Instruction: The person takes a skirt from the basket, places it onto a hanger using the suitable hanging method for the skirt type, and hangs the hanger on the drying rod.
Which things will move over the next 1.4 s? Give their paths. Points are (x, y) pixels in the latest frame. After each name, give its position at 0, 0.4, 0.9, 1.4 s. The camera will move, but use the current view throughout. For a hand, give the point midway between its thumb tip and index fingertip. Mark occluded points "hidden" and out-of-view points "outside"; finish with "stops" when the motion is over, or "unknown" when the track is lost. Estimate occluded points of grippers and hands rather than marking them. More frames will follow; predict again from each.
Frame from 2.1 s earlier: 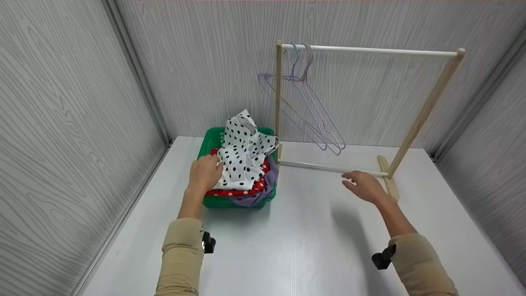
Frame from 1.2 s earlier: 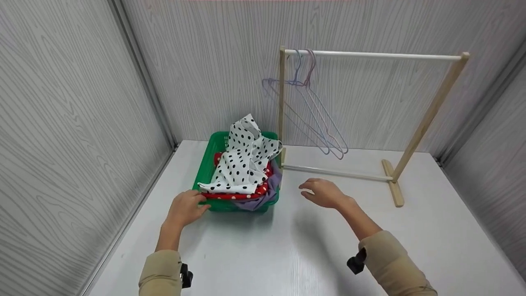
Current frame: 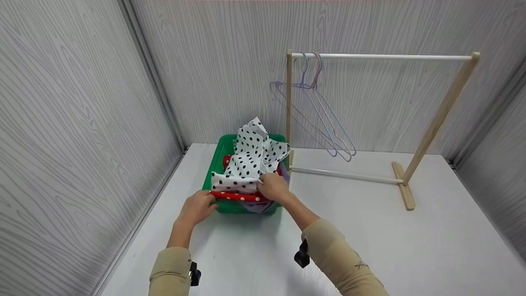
right hand: (258, 182) (274, 161) (282, 156) (290, 156)

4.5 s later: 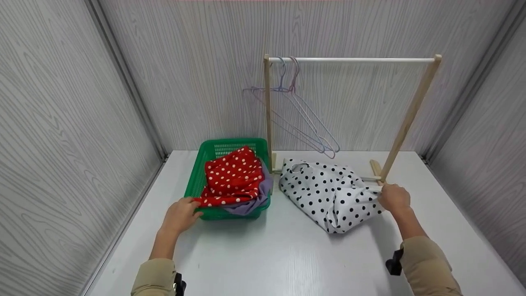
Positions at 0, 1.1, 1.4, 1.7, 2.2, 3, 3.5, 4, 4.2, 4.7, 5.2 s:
white skirt with black polka dots: (330, 194) (323, 188) (326, 192) (327, 195) (325, 192) (335, 196) (328, 198) (336, 196) (342, 193) (330, 206) (321, 201)
left hand: (198, 206) (332, 202) (317, 207) (307, 201) (306, 198) (298, 174) (291, 179) (290, 193) (296, 193) (325, 176) (315, 170)
right hand: (379, 190) (355, 182) (357, 181) (359, 185) (361, 182) (382, 197) (374, 205) (386, 168) (385, 160) (338, 174) (344, 194)

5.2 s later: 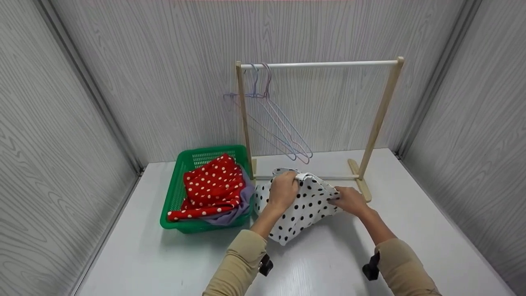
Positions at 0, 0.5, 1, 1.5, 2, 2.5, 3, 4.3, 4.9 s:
white skirt with black polka dots: (302, 204) (310, 191) (333, 179) (332, 178) (316, 204) (314, 204) (313, 202) (303, 202) (293, 198)
left hand: (294, 174) (291, 168) (311, 175) (305, 176) (281, 194) (292, 196) (298, 188) (289, 182) (277, 169)
right hand: (325, 195) (342, 171) (369, 142) (357, 158) (329, 212) (326, 199) (318, 201) (303, 187) (317, 195)

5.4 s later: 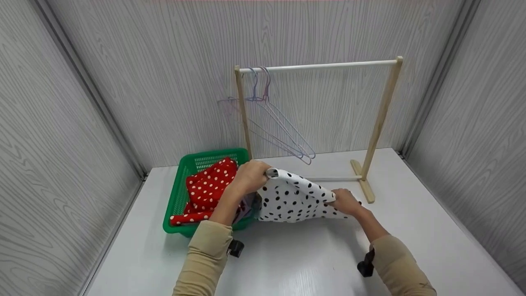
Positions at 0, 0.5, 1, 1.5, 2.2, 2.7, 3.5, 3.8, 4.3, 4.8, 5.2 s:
white skirt with black polka dots: (296, 198) (309, 176) (320, 204) (325, 221) (318, 211) (320, 212) (321, 213) (321, 213) (325, 209) (314, 206) (313, 206)
left hand: (264, 173) (264, 163) (280, 198) (279, 240) (270, 215) (274, 201) (276, 215) (273, 214) (278, 192) (272, 187) (281, 211)
right hand: (324, 198) (345, 147) (361, 176) (358, 217) (344, 218) (344, 220) (344, 221) (344, 221) (339, 223) (326, 215) (324, 215)

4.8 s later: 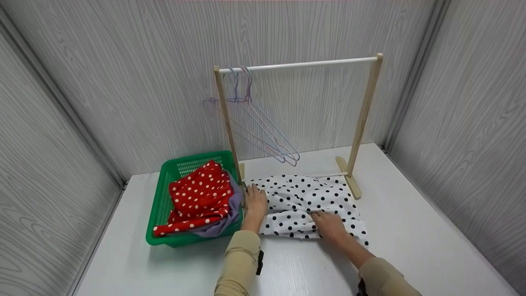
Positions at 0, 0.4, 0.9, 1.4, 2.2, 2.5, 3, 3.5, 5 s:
white skirt with black polka dots: (302, 206) (301, 205) (298, 207) (299, 206) (300, 207) (301, 208) (304, 176) (299, 186) (301, 202)
left hand: (259, 189) (269, 213) (266, 222) (270, 203) (263, 215) (264, 213) (262, 175) (262, 198) (264, 225)
right hand: (314, 214) (313, 214) (319, 210) (323, 198) (327, 214) (327, 214) (332, 171) (326, 183) (329, 231)

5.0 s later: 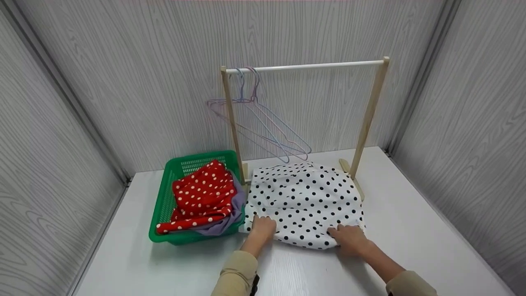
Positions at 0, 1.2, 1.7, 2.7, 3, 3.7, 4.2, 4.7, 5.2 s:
white skirt with black polka dots: (304, 204) (307, 199) (307, 203) (309, 203) (310, 202) (310, 201) (312, 202) (314, 202) (319, 202)
left hand: (266, 225) (276, 231) (281, 233) (279, 234) (278, 234) (278, 234) (264, 232) (262, 223) (268, 194)

